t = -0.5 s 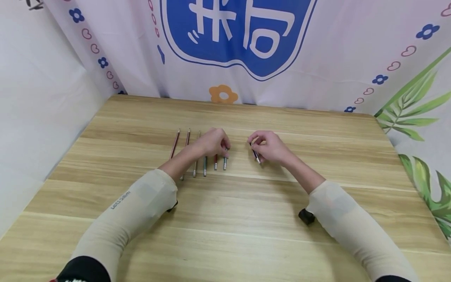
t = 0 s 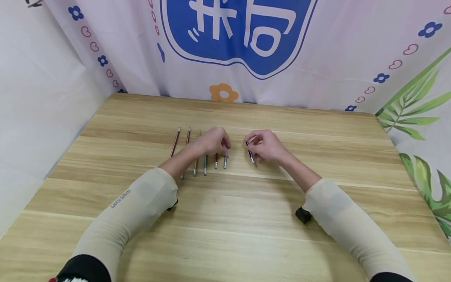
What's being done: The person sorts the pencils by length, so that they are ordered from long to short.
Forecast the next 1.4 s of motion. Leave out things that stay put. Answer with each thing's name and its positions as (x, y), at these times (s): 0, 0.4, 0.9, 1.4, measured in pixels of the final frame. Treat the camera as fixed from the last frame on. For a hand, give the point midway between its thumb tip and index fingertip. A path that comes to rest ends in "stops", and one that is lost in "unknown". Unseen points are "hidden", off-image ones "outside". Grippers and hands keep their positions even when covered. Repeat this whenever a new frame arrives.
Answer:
short dark pencil: (250, 154) (243, 155) (238, 156) (236, 157)
right hand: (241, 145) (234, 147) (228, 149) (226, 150)

